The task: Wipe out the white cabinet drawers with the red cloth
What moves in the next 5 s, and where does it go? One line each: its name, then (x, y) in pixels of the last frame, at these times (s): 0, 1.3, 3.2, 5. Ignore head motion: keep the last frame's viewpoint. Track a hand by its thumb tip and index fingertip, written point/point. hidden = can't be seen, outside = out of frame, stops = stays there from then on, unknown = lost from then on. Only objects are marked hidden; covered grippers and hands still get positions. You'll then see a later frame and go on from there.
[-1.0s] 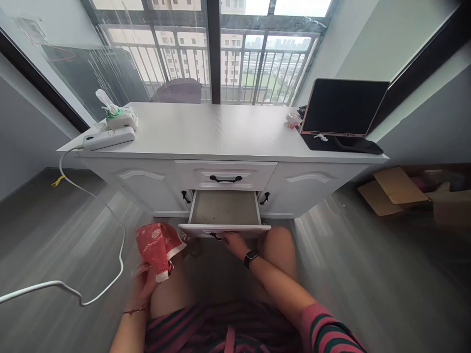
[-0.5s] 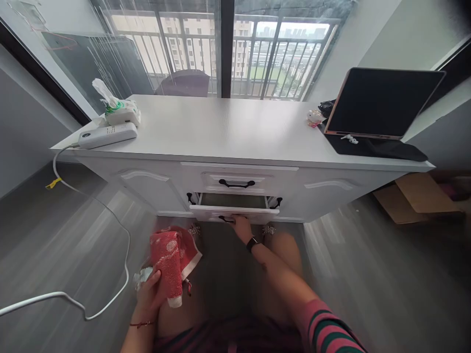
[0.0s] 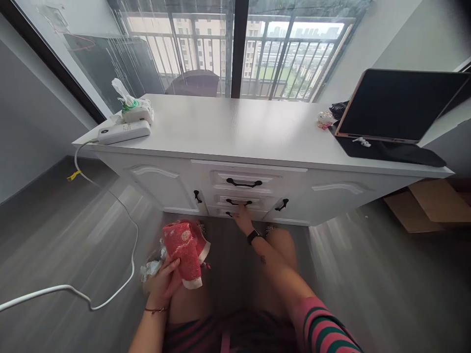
red cloth: (185, 251) (216, 345) (198, 311) (209, 265)
white drawer with black handle: (239, 201) (244, 211) stops
left hand: (181, 257)/(181, 246) (205, 315)/(216, 283) (186, 301)/(190, 297) (202, 265)/(199, 255)
right hand: (234, 212)/(232, 205) outside/(220, 349) (206, 347)/(208, 291) (244, 203)/(242, 195)

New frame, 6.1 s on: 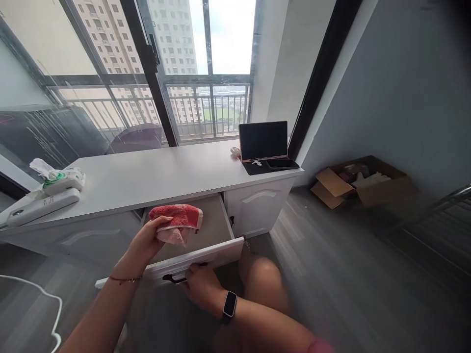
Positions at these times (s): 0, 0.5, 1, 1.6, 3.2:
red cloth: (177, 222) (187, 219) (206, 213) (201, 242) (205, 213)
left hand: (170, 219)/(169, 212) (189, 215)/(188, 209) (201, 211)/(200, 205) (185, 243)/(194, 241) (206, 221)/(209, 212)
right hand: (180, 285)/(187, 279) (187, 288)/(184, 281) (189, 289)/(183, 279) (192, 295)/(185, 277) (192, 312)/(186, 281)

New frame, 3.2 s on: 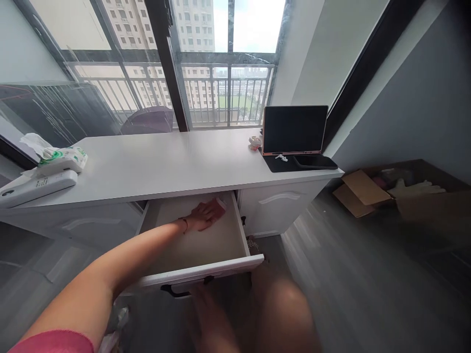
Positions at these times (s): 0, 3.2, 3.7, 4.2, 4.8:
red cloth: (213, 210) (187, 237) (130, 240) (190, 342) (224, 271)
left hand: (213, 219)/(217, 209) (176, 252)/(188, 237) (117, 250)/(125, 231) (188, 339)/(193, 300) (218, 286)/(237, 274)
right hand: (191, 328)/(187, 288) (195, 321)/(188, 284) (248, 282)/(241, 277) (266, 251)/(251, 257) (264, 253)/(250, 254)

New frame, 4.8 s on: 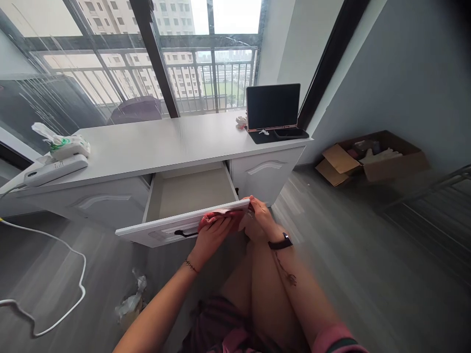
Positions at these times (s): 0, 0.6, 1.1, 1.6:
red cloth: (223, 219) (143, 238) (185, 240) (238, 217)
left hand: (220, 228)/(233, 220) (156, 245)/(144, 230) (203, 235)/(202, 236) (230, 216)/(236, 207)

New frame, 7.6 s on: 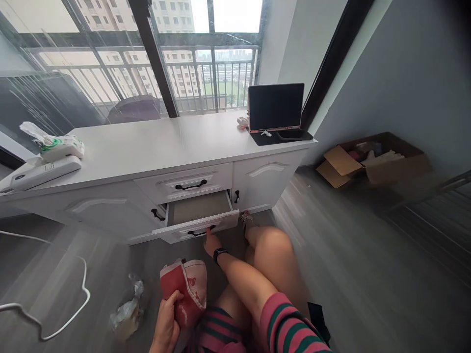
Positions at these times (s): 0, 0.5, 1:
red cloth: (185, 288) (186, 290) (172, 273)
left hand: (181, 292)/(175, 296) (183, 293)/(176, 298) (170, 275)/(164, 277)

